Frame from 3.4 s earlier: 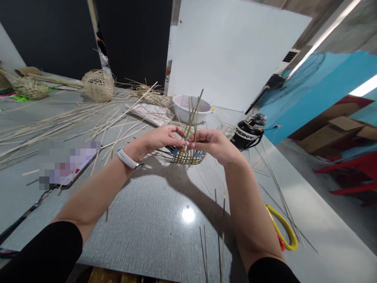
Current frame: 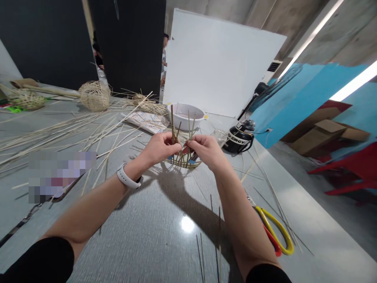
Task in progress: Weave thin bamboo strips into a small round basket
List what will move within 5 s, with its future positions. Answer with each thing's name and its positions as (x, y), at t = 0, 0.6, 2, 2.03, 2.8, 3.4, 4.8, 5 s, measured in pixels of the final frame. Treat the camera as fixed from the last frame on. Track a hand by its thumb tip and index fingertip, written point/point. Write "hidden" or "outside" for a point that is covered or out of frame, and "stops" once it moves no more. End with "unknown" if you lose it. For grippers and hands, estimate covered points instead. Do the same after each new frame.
left hand: (181, 147)/(180, 147) (181, 148)/(182, 147) (181, 150)/(181, 139) (181, 149)/(180, 139) (182, 151)/(183, 142) (180, 145)/(176, 141) (182, 140)/(180, 141) (179, 136)/(175, 137)
right hand: (186, 142)/(187, 151) (185, 147)/(188, 151) (186, 148)/(186, 155) (186, 148)/(186, 155) (183, 151)/(183, 155) (184, 148)/(183, 152) (183, 140)/(186, 148) (186, 138)/(189, 146)

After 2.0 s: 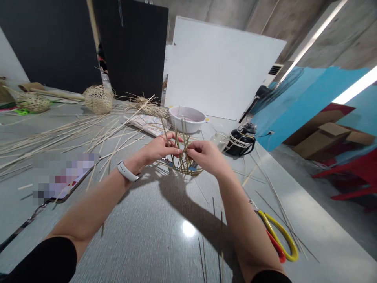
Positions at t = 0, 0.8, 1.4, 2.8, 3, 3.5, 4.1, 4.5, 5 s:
partly woven bamboo basket with blue clips: (184, 160) (185, 161) (183, 160) (183, 160) (182, 157) (183, 161) (182, 165) (178, 168) (179, 164)
left hand: (183, 152)/(182, 142) (184, 154)/(185, 145) (182, 148)/(178, 144) (184, 143)/(181, 144) (181, 139)/(177, 140) (181, 140)/(178, 135) (184, 145)/(180, 140) stops
right hand: (188, 151)/(188, 158) (185, 154)/(185, 158) (186, 151)/(185, 155) (185, 143)/(188, 151) (187, 141)/(190, 149) (191, 141)/(194, 149) (191, 148)/(189, 131) (183, 156)/(178, 138) (183, 156)/(180, 154)

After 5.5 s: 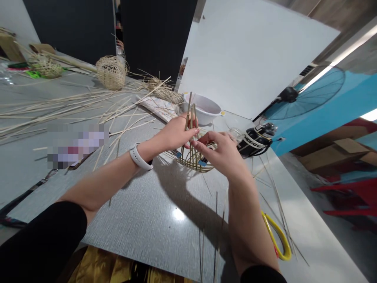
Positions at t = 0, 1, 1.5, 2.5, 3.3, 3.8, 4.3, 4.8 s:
partly woven bamboo basket with blue clips: (192, 154) (201, 152) (203, 148) (206, 149) (201, 147) (203, 144) (202, 146) (200, 145)
left hand: (201, 131)/(198, 128) (197, 149)/(199, 148) (203, 135)/(197, 135) (205, 135)/(201, 135) (198, 138)/(196, 136) (201, 134)/(200, 132) (204, 135)/(198, 122) (199, 135)/(202, 130)
right hand: (193, 141)/(198, 146) (205, 139)/(210, 143) (209, 133)/(212, 134) (206, 140)/(201, 131) (200, 140)/(197, 131) (205, 137)/(210, 135) (204, 138)/(209, 133) (202, 137)/(204, 135)

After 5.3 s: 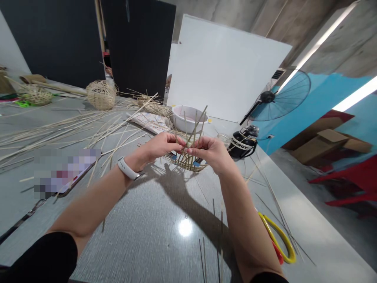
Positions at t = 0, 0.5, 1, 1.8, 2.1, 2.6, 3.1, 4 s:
left hand: (184, 149)/(186, 147) (183, 150)/(183, 145) (183, 149)/(180, 145) (188, 150)/(189, 142) (190, 146)/(184, 144) (192, 149)/(188, 148) (193, 151)/(183, 144) (187, 142)/(184, 142)
right hand: (185, 150)/(193, 149) (188, 145)/(193, 148) (188, 144)/(191, 147) (190, 148)/(195, 151) (190, 148)/(193, 150) (185, 145)/(197, 151) (188, 142)/(198, 150) (193, 137)/(195, 145)

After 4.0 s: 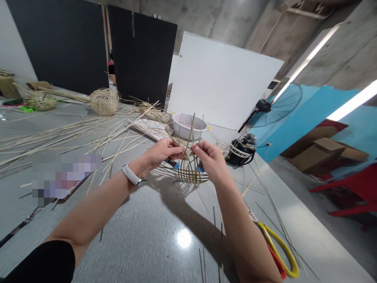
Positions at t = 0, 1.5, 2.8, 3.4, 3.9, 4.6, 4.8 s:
left hand: (187, 150)/(184, 149) (188, 148)/(184, 152) (194, 153)/(192, 153) (189, 149)/(187, 151) (193, 154)/(192, 159) (190, 149)/(191, 150) (192, 155)/(190, 156)
right hand: (192, 145)/(195, 152) (190, 153)/(187, 160) (196, 144)/(196, 152) (199, 144)/(210, 133) (184, 164)/(186, 151) (188, 163)/(197, 167) (187, 163)/(196, 167)

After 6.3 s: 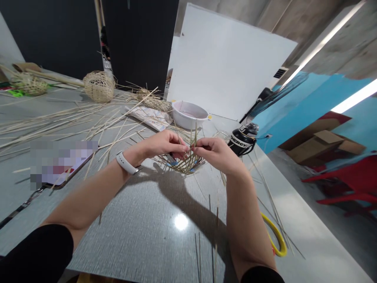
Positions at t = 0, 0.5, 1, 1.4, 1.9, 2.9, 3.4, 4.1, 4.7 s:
left hand: (192, 151)/(187, 153) (193, 140)/(186, 143) (184, 144)/(184, 147) (191, 139)/(185, 148) (185, 141)/(186, 146) (188, 140)/(190, 136) (184, 135)/(181, 137) (196, 149)/(189, 145) (189, 149)/(186, 143)
right hand: (192, 149)/(197, 157) (188, 151)/(192, 157) (188, 149)/(193, 155) (188, 149)/(194, 156) (190, 146)/(195, 154) (187, 142)/(194, 147) (193, 139)/(199, 145) (191, 142)/(197, 148) (191, 142)/(198, 149)

